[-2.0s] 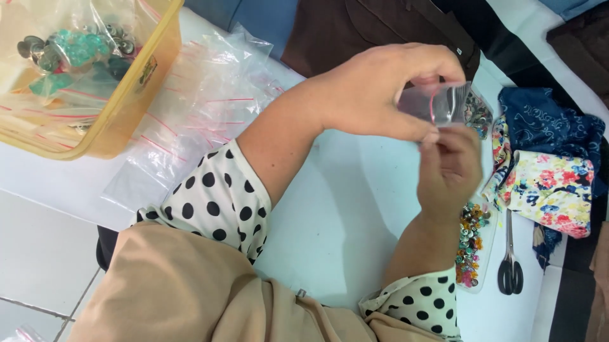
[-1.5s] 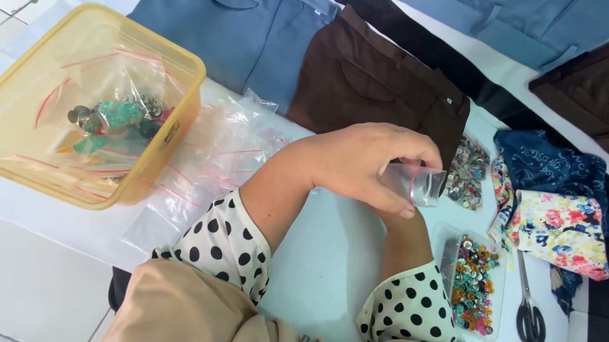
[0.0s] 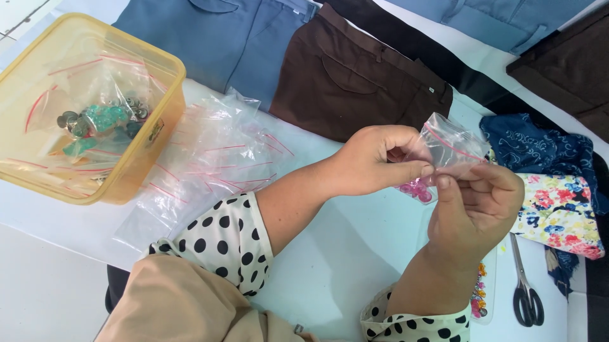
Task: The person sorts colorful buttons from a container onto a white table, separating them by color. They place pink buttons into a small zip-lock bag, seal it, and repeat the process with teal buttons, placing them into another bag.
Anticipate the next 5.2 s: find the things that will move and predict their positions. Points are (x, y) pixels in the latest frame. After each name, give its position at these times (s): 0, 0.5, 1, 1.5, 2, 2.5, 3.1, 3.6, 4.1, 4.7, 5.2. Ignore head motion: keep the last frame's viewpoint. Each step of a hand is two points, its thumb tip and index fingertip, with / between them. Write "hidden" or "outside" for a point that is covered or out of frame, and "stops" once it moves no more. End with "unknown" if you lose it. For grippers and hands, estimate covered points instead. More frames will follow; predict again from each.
small zip-lock bag with pink buttons: (445, 157) (445, 149) (446, 144) (442, 134) (435, 127) (441, 136) (450, 152) (449, 161) (439, 165) stops
left hand: (429, 170)/(426, 170) (433, 157)/(429, 163) (428, 152)/(426, 155) (423, 158)/(425, 145) (417, 154)/(422, 140) (423, 167)/(430, 150) (428, 166)/(431, 165) (424, 168)/(427, 170) (421, 166)/(427, 165) (425, 161)/(433, 159) (421, 157)/(431, 154)
right hand: (442, 173)/(477, 169) (433, 172)/(435, 173) (435, 169)/(438, 167) (464, 165)/(467, 155) (425, 175)/(426, 179) (413, 179)/(418, 165) (424, 175)/(424, 165) (418, 173)/(418, 166) (420, 169)/(423, 162) (447, 170)/(448, 163) (448, 169)/(449, 160)

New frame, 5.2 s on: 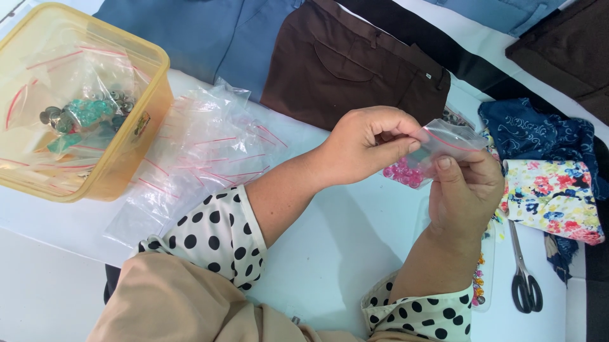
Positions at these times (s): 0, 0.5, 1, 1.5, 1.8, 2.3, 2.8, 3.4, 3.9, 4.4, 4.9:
small zip-lock bag with pink buttons: (436, 153) (433, 157) (427, 162) (427, 163) (426, 163) (428, 159) (427, 160) (427, 162) (425, 163) (424, 165) (434, 161)
left hand: (417, 143)/(426, 141) (419, 145)/(427, 144) (419, 144)/(428, 149) (415, 148)/(426, 150) (415, 149)/(429, 149) (419, 147)/(426, 148) (419, 146)/(429, 149) (421, 148)/(429, 152) (419, 148)/(425, 154) (418, 151)/(416, 160) (410, 162)/(412, 169)
right hand: (445, 155)/(446, 147) (446, 158)/(453, 149) (447, 155)/(456, 146) (450, 155)/(460, 148) (449, 158)/(460, 150) (446, 158)/(456, 151) (447, 157)/(455, 148) (448, 158)/(454, 151) (451, 160)/(451, 154) (449, 160)/(451, 159) (456, 163)/(464, 154)

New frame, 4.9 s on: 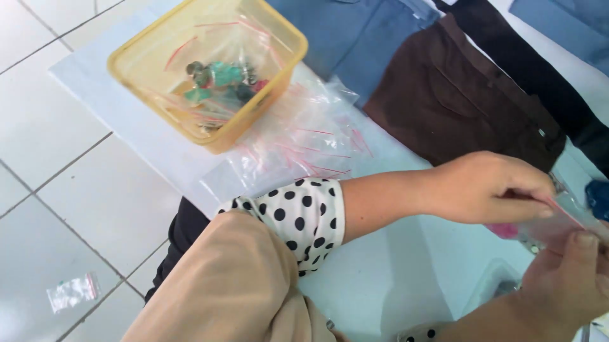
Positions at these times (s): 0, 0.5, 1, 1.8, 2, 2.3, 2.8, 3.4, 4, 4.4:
small zip-lock bag with pink buttons: (550, 220) (503, 227) (269, 70) (248, 86) (248, 86) hidden hidden hidden hidden hidden
left hand: (547, 212)/(542, 220) (466, 222)/(463, 211) (211, 57)/(222, 13) (402, 285)/(417, 294) (442, 313)/(466, 319) (539, 315)/(548, 306) (544, 315)/(536, 287) (540, 309)/(545, 306) (534, 290)/(536, 291) (492, 267)/(496, 266)
right hand: (580, 232)/(592, 225) (504, 231)/(488, 235) (275, 73)/(275, 53) (456, 271)/(459, 265) (588, 311)/(587, 301) outside (555, 315)/(545, 296) (586, 333)/(572, 315) (539, 312)/(540, 308) (538, 301)/(539, 296)

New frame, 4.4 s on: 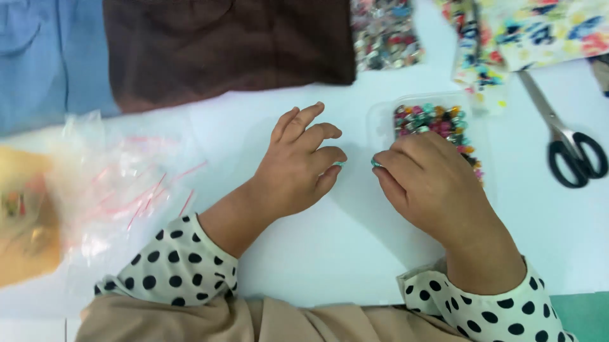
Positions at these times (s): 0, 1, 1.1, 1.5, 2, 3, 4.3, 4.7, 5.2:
teal button: (375, 164) (306, 196) stops
left hand: (335, 164)/(337, 160) (365, 156)/(369, 148) (389, 130)/(390, 133) (406, 124)/(409, 126) (403, 125)/(415, 121) (276, 205)/(272, 196) (404, 109)/(410, 113) (416, 108)/(421, 105) (416, 103)/(423, 101)
right hand: (380, 166)/(379, 159) (419, 135)/(418, 127) (411, 141)/(416, 142) (417, 151)/(418, 135) (469, 130)/(471, 119) (291, 213)/(290, 205) (425, 134)/(437, 125) (433, 140)/(441, 130) (435, 140)/(445, 132)

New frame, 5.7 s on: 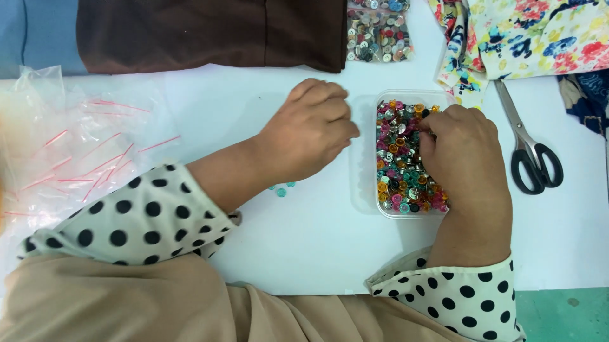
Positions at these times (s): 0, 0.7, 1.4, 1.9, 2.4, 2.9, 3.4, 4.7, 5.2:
teal button: hidden hidden hidden hidden hidden hidden hidden (239, 180) (230, 189)
left hand: (349, 134)/(354, 134) (252, 174)/(251, 169) (258, 186)/(258, 171) (259, 177)/(263, 167) (375, 171)/(378, 170) (396, 157)/(396, 159) (408, 170)/(408, 168) (247, 183)/(244, 176) (254, 197)/(258, 168)
right hand: (426, 134)/(425, 127) (276, 187)/(275, 175) (322, 162)/(325, 148) (453, 122)/(444, 111) (416, 177)/(413, 167) (424, 167)/(431, 173) (438, 150)/(434, 142) (276, 193)/(282, 187) (284, 177)/(272, 169)

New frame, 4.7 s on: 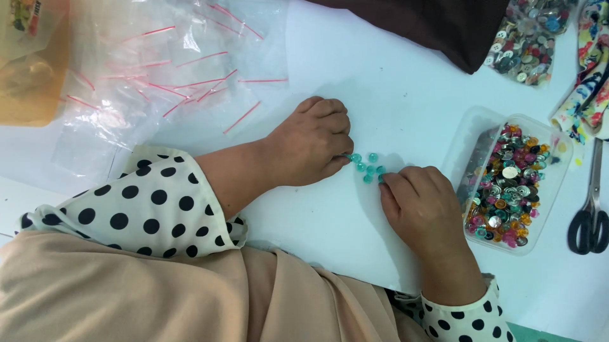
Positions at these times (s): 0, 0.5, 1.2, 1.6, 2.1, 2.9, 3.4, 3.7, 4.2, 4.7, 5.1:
teal button: hidden hidden hidden hidden hidden hidden hidden (476, 175) (348, 140) stops
teal button: hidden hidden hidden hidden hidden hidden hidden hidden (402, 165) (368, 146) (369, 145)
left hand: (346, 158)/(344, 149) (352, 176)/(368, 148) (353, 177)/(362, 156) (348, 174)/(357, 154) (411, 188)/(440, 171) (479, 174)/(480, 181) (482, 171)/(484, 180) (466, 170)/(478, 171) (340, 136)/(347, 138) (341, 143)/(345, 141) (338, 136)/(350, 133)
right hand: (380, 181)/(389, 178) (395, 169)/(386, 156) (400, 168)/(385, 159) (399, 170)/(384, 161) (516, 188)/(508, 174) (532, 223)/(524, 211) (490, 229)/(509, 247) (491, 225)/(501, 240) (399, 169)/(404, 161) (368, 141)/(369, 138) (385, 139)/(373, 140)

